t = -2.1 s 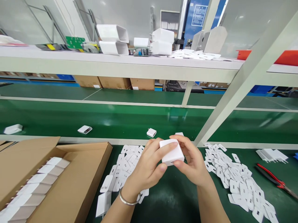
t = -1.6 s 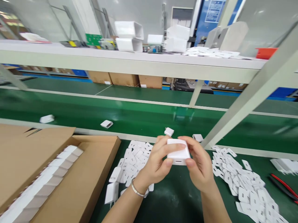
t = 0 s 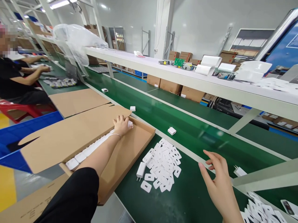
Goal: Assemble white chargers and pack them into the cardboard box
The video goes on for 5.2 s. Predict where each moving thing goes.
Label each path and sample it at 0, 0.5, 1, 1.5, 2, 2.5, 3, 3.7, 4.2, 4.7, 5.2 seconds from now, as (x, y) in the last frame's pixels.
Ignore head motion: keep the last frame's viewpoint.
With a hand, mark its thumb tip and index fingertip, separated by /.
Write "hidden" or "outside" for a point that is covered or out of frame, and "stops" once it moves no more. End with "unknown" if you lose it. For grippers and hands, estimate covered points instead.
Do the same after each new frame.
white USB charger: (129, 125) (131, 127) (133, 129) (134, 131) stops
white USB charger: (172, 131) (172, 131) (191, 143) (225, 184) (297, 222) outside outside outside (211, 218) (207, 220) (174, 205)
white slotted cover plate: hidden outside outside outside outside outside (212, 222) outside (193, 219) (191, 221) hidden
left hand: (131, 126)/(128, 120) (132, 128)/(130, 124) (143, 127)/(145, 120) (199, 173)/(207, 172) (227, 191)/(229, 184) (217, 211)/(225, 203) (199, 207)/(206, 208) (196, 219)/(207, 215) (185, 204)/(195, 208) (185, 211)/(192, 209) (163, 198)/(166, 173)
right hand: (201, 162)/(202, 152) (197, 158)/(199, 151) (188, 146)/(192, 142) (204, 176)/(207, 162) outside outside outside/(209, 214) outside/(204, 207) (197, 215)/(193, 204) (190, 217)/(191, 207) outside/(203, 202)

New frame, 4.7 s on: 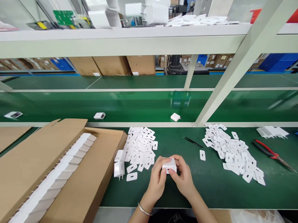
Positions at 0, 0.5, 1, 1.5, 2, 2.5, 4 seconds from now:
white USB charger: (169, 165) (144, 173) (100, 133) (96, 132) (96, 132) (96, 132) (92, 130)
left hand: (165, 166)/(171, 160) (134, 177)/(134, 154) (104, 135)/(95, 128) (101, 133)/(89, 131) (99, 134)/(83, 130) (99, 133)/(80, 128) (92, 131)/(82, 127)
right hand: (169, 167)/(169, 160) (179, 164)/(176, 150) (182, 156)/(183, 151) (178, 156)/(180, 151) (177, 156)/(180, 152) (176, 157)/(179, 152) (174, 157)/(178, 153)

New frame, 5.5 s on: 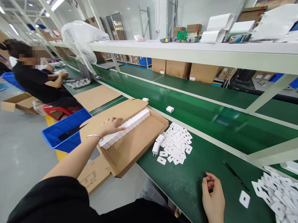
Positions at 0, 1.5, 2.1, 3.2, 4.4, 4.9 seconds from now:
white USB charger: (170, 109) (194, 124) (217, 144) (223, 144) (220, 141) (222, 140)
white slotted cover plate: (244, 199) (238, 209) (244, 211) (235, 144) stops
left hand: (125, 129)/(121, 121) (200, 128)/(197, 123) (227, 139)/(231, 144) (225, 134)/(233, 141) (230, 141)/(227, 131) (230, 142)/(229, 130)
right hand: (204, 177)/(206, 175) (238, 212)/(234, 208) (248, 218)/(241, 210) (228, 143)/(229, 138) (246, 142)/(237, 133) (239, 140)/(238, 134)

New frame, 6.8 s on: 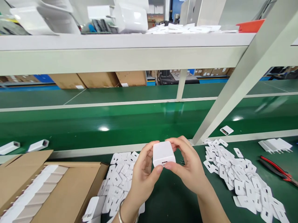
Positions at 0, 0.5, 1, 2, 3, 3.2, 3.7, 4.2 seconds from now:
white USB charger: (163, 154) (166, 150) (167, 174) (168, 176) (168, 183) (168, 180) stops
white USB charger: (38, 146) (38, 146) (38, 146) (38, 146) (38, 146) (38, 146) (147, 138) (158, 179)
white slotted cover plate: (164, 162) (170, 159) hidden hidden hidden hidden hidden hidden
white slotted cover plate: hidden hidden (206, 164) (204, 162) (177, 170) (177, 168) (177, 165) (179, 166)
left hand: (161, 162)/(157, 143) (169, 159)/(164, 144) (170, 181)/(168, 170) (170, 184)/(167, 176) (163, 184)/(163, 172) (158, 163)/(155, 149) (152, 134)/(147, 130) (151, 175)/(156, 165)
right hand: (162, 160)/(164, 144) (173, 162)/(167, 147) (207, 164)/(205, 159) (203, 161)/(203, 155) (175, 168)/(173, 164) (175, 167)/(173, 161) (176, 165)/(174, 163) (178, 165)/(176, 164)

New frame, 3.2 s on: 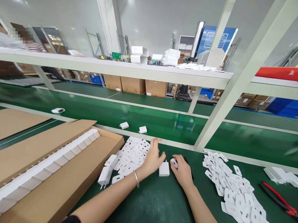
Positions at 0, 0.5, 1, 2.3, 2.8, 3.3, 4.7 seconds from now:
white USB charger: (142, 129) (156, 133) (160, 155) (156, 164) (154, 162) (155, 164) (156, 165)
white slotted cover plate: (174, 163) (175, 161) (176, 163) (172, 165) (162, 170) (167, 167) (161, 173)
left hand: (161, 150)/(161, 139) (160, 132)/(158, 128) (155, 149)/(159, 149) (157, 162)/(165, 170) (158, 162)/(165, 169) (155, 162)/(163, 169) (159, 169)/(165, 167)
right hand: (173, 160)/(172, 157) (174, 161)/(173, 158) (176, 162)/(175, 160) (172, 167)/(172, 159) (161, 174)/(163, 165) (166, 169)/(168, 162) (166, 165)/(163, 174)

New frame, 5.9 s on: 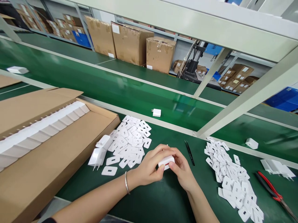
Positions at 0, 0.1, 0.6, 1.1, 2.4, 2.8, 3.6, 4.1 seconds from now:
white USB charger: (169, 150) (169, 150) (169, 150) (169, 150) (166, 166) (147, 190) outside outside
white USB charger: (166, 162) (167, 162) (171, 154) (169, 150) (170, 158) (158, 186) outside outside
white slotted cover plate: (167, 164) (167, 163) (172, 163) (171, 158) hidden hidden hidden hidden
left hand: (167, 164)/(178, 153) (167, 164)/(179, 152) (173, 171)/(175, 149) (170, 157)/(168, 143) (174, 177)/(170, 142) (162, 211)/(166, 171) outside outside
right hand: (169, 161)/(165, 153) (170, 160)/(165, 151) (172, 158)/(171, 146) (173, 156)/(174, 143) (170, 164)/(171, 146) (163, 187)/(155, 161) (152, 171)/(147, 166) (151, 170)/(146, 166)

